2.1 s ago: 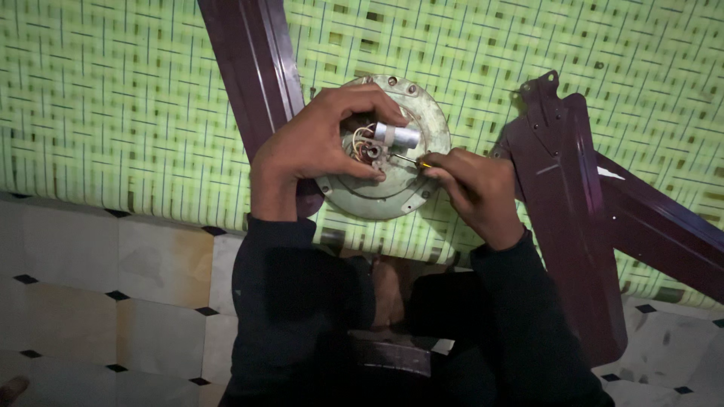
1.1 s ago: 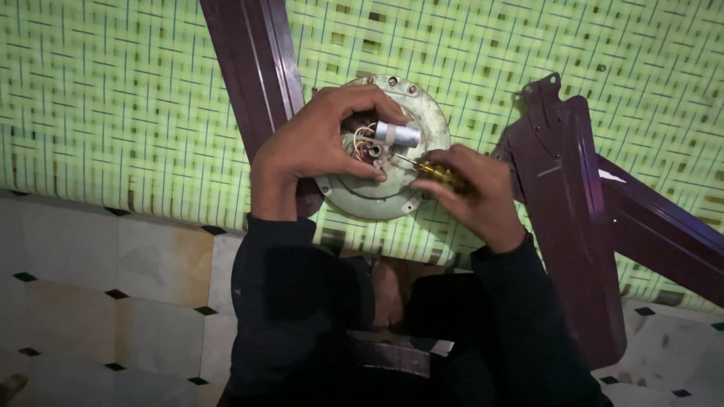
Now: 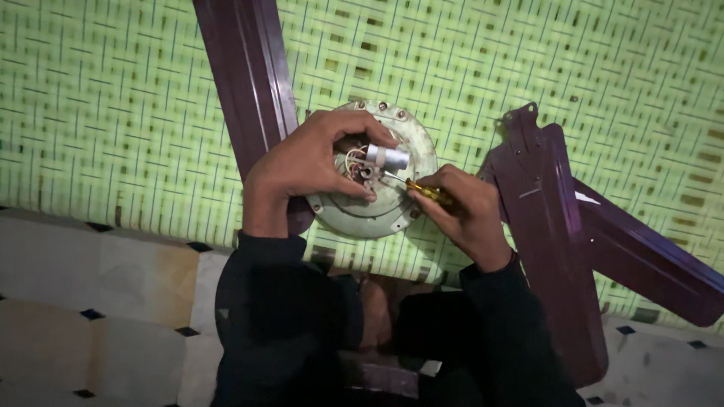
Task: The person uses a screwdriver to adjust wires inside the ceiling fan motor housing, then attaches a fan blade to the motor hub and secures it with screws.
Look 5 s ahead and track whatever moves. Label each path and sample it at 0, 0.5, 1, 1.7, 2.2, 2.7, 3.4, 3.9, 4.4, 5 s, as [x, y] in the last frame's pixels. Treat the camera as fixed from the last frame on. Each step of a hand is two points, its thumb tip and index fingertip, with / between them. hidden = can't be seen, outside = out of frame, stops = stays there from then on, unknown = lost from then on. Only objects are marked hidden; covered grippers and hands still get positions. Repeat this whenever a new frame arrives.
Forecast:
right hand: [412, 196]/[420, 184] [415, 195]/[419, 185] [415, 191]/[420, 181] [418, 190]/[424, 179] [422, 197]/[423, 183] [419, 195]/[423, 180] [415, 200]/[421, 188] [415, 195]/[423, 185] [413, 198]/[426, 185] [417, 198]/[434, 198]

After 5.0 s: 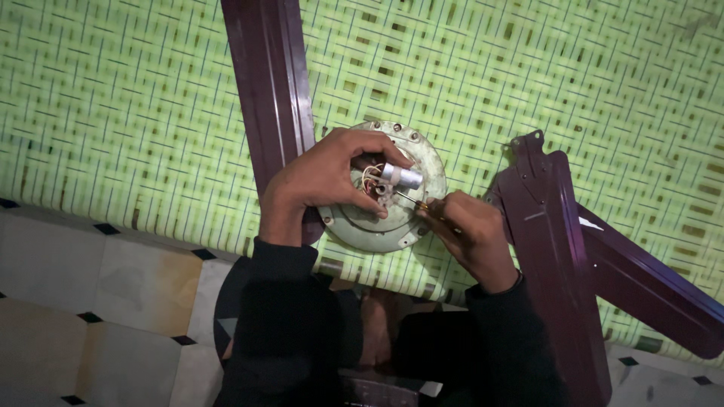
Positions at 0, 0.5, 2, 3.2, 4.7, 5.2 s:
right hand: [422, 217]/[438, 217] [420, 216]/[437, 216] [424, 213]/[430, 202] [425, 217]/[430, 206] [423, 213]/[427, 202] [426, 209]/[426, 201]

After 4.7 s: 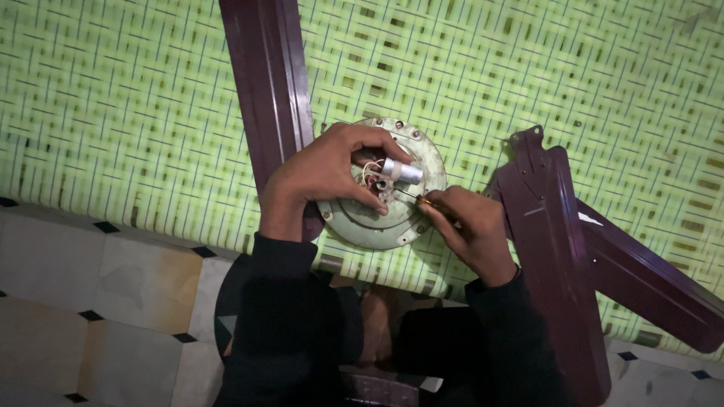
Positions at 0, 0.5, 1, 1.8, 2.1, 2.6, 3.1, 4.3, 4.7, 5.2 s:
yellow-handled screwdriver: [428, 202] [425, 199] [426, 200] [426, 199] [430, 203] [443, 204] [436, 205] [431, 199] stops
left hand: [385, 212]/[405, 162] [386, 212]/[407, 163] [385, 215]/[408, 164] [387, 214]/[409, 166] [388, 214]/[412, 165] [388, 213]/[411, 162] [388, 214]/[410, 163] [385, 200]/[416, 155] [391, 184]/[416, 155] [387, 179]/[414, 155]
right hand: [422, 209]/[427, 198] [425, 206]/[425, 197] [420, 210]/[426, 196] [425, 203]/[422, 203] [423, 212]/[426, 200] [441, 214]/[443, 199] [436, 214]/[434, 200] [431, 210]/[431, 195] [433, 208]/[434, 198] [434, 206]/[430, 201]

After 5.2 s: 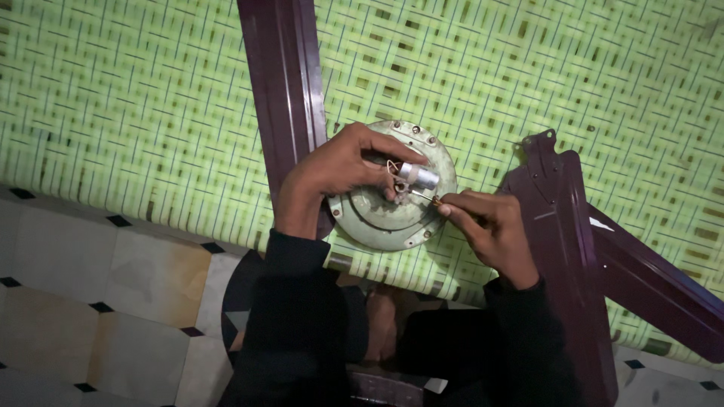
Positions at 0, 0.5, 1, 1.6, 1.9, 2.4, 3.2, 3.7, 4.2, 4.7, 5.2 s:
yellow-handled screwdriver: [438, 202] [435, 203] [461, 193] [459, 177] [461, 175] [516, 170] [559, 150] [569, 153] [575, 155] [550, 147] [526, 135]
round pale ceiling fan motor with capacitor: [393, 185] [393, 185] [393, 185] [393, 185] [393, 185] [393, 185] [393, 177] [419, 117] stops
maroon fan blade: [563, 271] [563, 271] [563, 271] [563, 271] [563, 271] [563, 271] [567, 271] [569, 273] [568, 275] [556, 258] [533, 260]
left hand: [395, 180]/[423, 157] [395, 184]/[422, 159] [395, 175]/[418, 133] [294, 74]/[312, 80] [283, 93]/[274, 94] [329, 92]/[332, 82] [395, 196]/[424, 147] [425, 127]/[445, 76] [420, 102]/[414, 61] [439, 146]/[438, 164] [450, 176]/[447, 183]
right hand: [442, 208]/[438, 203] [436, 209]/[433, 201] [449, 196]/[456, 192] [449, 178]/[457, 174] [451, 173]/[459, 172] [504, 152]/[506, 150] [546, 141]/[556, 130] [556, 139]/[568, 128] [555, 147]/[560, 141] [523, 144]/[531, 143] [498, 144]/[499, 146]

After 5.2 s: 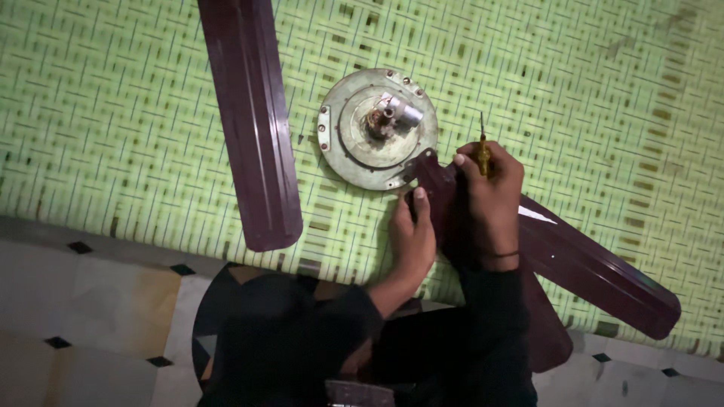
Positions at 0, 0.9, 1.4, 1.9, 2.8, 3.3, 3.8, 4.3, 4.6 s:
yellow-handled screwdriver: [483, 148] [456, 157] [399, 170] [347, 170] [298, 136] [331, 121] [323, 141] [310, 136] [307, 135]
maroon fan blade: [498, 262] [513, 295] [518, 300] [521, 293] [528, 302] [544, 295] stops
left hand: [418, 189]/[416, 197] [412, 197]/[420, 223] [422, 216]/[435, 231] [435, 218]/[455, 229] [426, 223]/[460, 231] [415, 197]/[453, 188] [431, 216]/[466, 216] [435, 224]/[465, 230] [436, 231]/[458, 240]
right hand: [459, 157]/[460, 159] [451, 162]/[455, 160] [397, 178]/[398, 164] [330, 170]/[330, 158] [290, 123]/[287, 124] [294, 120]/[294, 102] [328, 127]/[322, 128] [314, 125]/[316, 129] [313, 127]/[306, 124]

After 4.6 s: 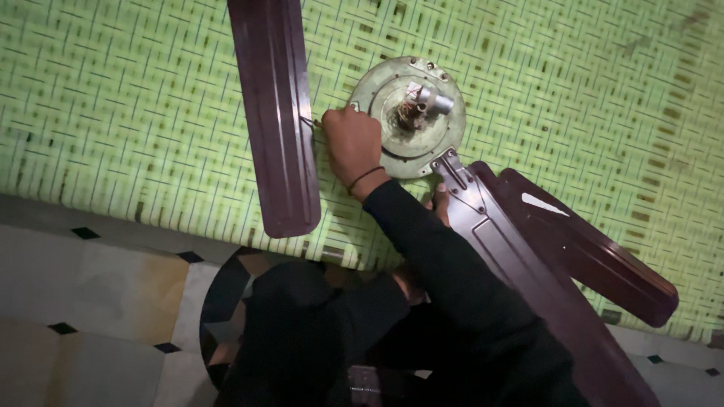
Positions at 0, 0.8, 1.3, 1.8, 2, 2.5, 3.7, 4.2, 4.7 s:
yellow-handled screwdriver: [319, 124] [389, 187] [475, 160] [466, 159] [464, 156] [461, 158] [467, 159] [469, 162] [467, 156]
maroon fan blade: [540, 286] [545, 283] [548, 282] [539, 282] [548, 281] [560, 280] stops
left hand: [438, 224]/[459, 232] [439, 183]/[461, 198] [443, 188]/[449, 217] [444, 180]/[449, 219] [448, 182]/[454, 217] [447, 187]/[445, 210] [450, 187]/[451, 211] [450, 187]/[442, 211] [449, 186]/[454, 214]
right hand: [325, 116]/[318, 114] [376, 194]/[379, 177] [467, 168]/[470, 157] [459, 165]/[465, 155] [459, 161]/[464, 150] [457, 163]/[459, 149] [454, 164]/[464, 160] [459, 165]/[461, 153] [460, 164]/[461, 152]

